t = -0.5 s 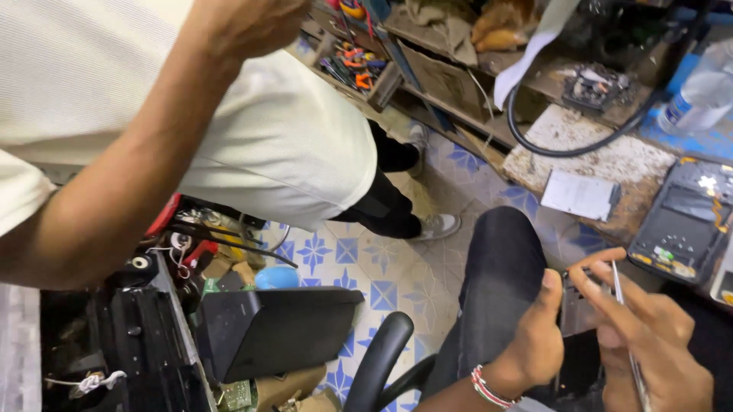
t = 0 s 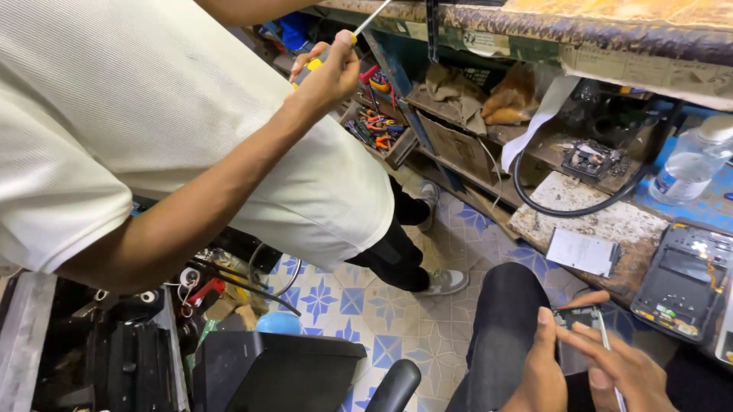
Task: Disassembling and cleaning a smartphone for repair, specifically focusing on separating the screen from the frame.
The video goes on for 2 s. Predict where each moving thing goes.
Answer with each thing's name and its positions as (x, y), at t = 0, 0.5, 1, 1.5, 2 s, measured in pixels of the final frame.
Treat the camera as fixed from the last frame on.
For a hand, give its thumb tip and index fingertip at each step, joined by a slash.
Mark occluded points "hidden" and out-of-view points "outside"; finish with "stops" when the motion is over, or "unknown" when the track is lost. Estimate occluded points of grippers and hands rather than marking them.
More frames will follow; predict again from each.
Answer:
metal tweezers: (612, 366) (619, 385) (601, 408) (604, 392) (607, 390)
left hand: (548, 303)/(602, 299) (551, 308)/(612, 303) (547, 297)/(609, 286) (546, 296)/(613, 288) (557, 306)/(620, 301)
right hand: (593, 358)/(558, 327) (608, 385)/(575, 345) (583, 411)/(564, 360) outside/(571, 349) outside/(583, 347)

